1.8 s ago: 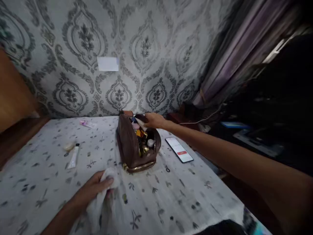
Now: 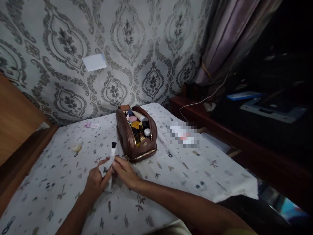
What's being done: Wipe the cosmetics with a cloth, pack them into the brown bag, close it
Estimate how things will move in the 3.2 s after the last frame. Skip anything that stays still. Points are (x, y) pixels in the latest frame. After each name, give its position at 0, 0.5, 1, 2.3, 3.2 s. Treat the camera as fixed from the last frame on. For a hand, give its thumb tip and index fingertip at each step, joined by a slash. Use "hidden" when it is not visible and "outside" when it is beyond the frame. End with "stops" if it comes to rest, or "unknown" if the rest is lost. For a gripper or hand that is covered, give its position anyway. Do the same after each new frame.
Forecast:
white wiping cloth: (106, 172) (102, 168) (90, 184) (98, 190) (87, 172)
slim white tube with black cap: (112, 155) (110, 171) (105, 171) (108, 164) (102, 160)
left hand: (110, 171)/(109, 169) (99, 160)/(97, 166) (95, 157)/(101, 160) (106, 168)/(102, 182) (87, 155)/(89, 154)
right hand: (111, 161)/(106, 166) (104, 175)/(104, 175) (103, 174)/(102, 173) (104, 171)/(108, 165) (112, 161)/(113, 161)

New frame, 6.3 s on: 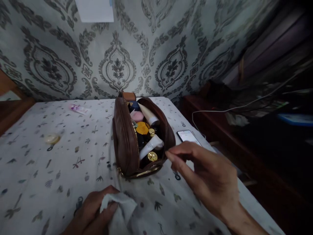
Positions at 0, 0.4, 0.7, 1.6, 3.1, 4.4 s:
white wiping cloth: (120, 210) (103, 189) (103, 184) (58, 138) (81, 194) (83, 225)
small round pale yellow jar: (52, 139) (52, 139) (52, 139) hidden (96, 176) (100, 186)
left hand: (112, 199)/(117, 195) (99, 179)/(102, 179) (106, 193)/(113, 174) (57, 139)/(59, 135) (83, 178)/(89, 171) (104, 197)/(104, 180)
right hand: (167, 152)/(168, 157) (105, 209)/(98, 191) (106, 189)/(108, 176) (77, 212)/(77, 213) (87, 208)/(92, 180) (92, 214)/(94, 187)

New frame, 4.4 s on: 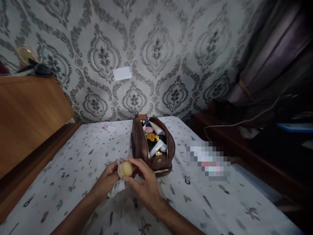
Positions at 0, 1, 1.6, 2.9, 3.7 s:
white wiping cloth: (118, 184) (158, 149) (152, 150) (152, 153) (156, 142)
small round pale yellow jar: (126, 169) (177, 152) (167, 131) (145, 123) (146, 124)
left hand: (130, 168)/(128, 166) (151, 139)/(152, 147) (146, 144)/(154, 147) (147, 147)/(155, 146) (156, 140)/(159, 139)
right hand: (124, 175)/(125, 159) (178, 153)/(181, 145) (167, 133)/(167, 126) (149, 124)/(148, 124) (173, 134)/(169, 135)

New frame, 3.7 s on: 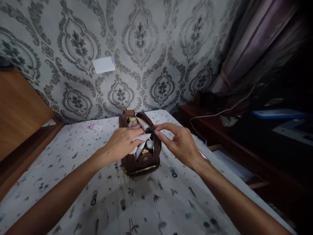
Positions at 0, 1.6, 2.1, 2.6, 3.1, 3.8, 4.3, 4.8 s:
white wiping cloth: (140, 140) hidden hidden hidden (92, 167) (88, 170) (83, 160) (98, 165)
pink and white tube: (94, 127) (94, 127) (96, 134) (99, 144) (103, 163) (101, 161) (99, 163) (101, 169)
right hand: (157, 131)/(154, 132) (91, 182)/(90, 178) (92, 182)/(91, 176) (96, 162)/(101, 156) (104, 158)/(103, 161) (101, 167)/(106, 156) (100, 166)/(104, 157) (97, 168)/(98, 163)

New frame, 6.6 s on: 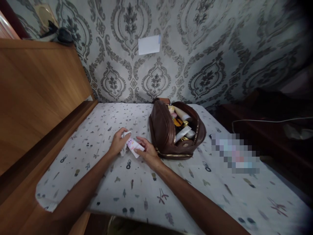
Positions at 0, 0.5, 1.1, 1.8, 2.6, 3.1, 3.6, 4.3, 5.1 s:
white wiping cloth: (125, 143) (124, 141) (123, 141) (124, 142) (129, 140) (121, 144) (127, 144) (118, 142) (134, 146)
pink and white tube: (135, 147) (135, 144) (129, 142) (133, 147) (133, 144) (129, 146) (136, 147) (129, 145) (135, 133)
left hand: (132, 135)/(130, 135) (129, 131)/(127, 131) (126, 129)/(126, 134) (129, 132)/(127, 134) (133, 134)/(129, 127) (127, 129)/(125, 132) (135, 135)/(128, 132) (114, 122)/(125, 133) (140, 138)/(140, 140)
right hand: (133, 149)/(135, 137) (139, 140)/(132, 143) (133, 147)/(132, 140) (131, 152)/(131, 139) (133, 151)/(132, 140) (129, 157)/(130, 144) (132, 156)/(132, 140) (133, 149)/(128, 144) (134, 146)/(135, 149)

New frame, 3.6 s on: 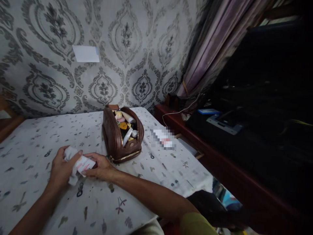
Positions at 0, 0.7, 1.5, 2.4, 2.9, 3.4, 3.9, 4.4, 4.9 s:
white wiping cloth: (73, 164) (59, 167) (82, 163) (83, 161) (68, 162) (63, 163) (77, 158) (61, 161) (63, 156)
pink and white tube: (85, 164) (74, 165) (82, 147) (88, 157) (83, 160) (74, 169) (81, 169) (72, 171) (72, 173)
left hand: (82, 150)/(74, 149) (48, 143)/(69, 152) (87, 152)/(90, 153) (90, 165)/(91, 150) (60, 143)/(63, 156) (50, 146)/(60, 147) (78, 154)/(81, 156) (65, 147)/(62, 151) (55, 147)/(57, 152)
right hand: (78, 178)/(81, 157) (78, 168)/(75, 164) (80, 163)/(85, 167) (84, 160)/(87, 160) (81, 164)/(85, 158) (74, 172)/(76, 172) (80, 166)/(82, 167) (74, 173)/(72, 178) (74, 176)/(73, 164)

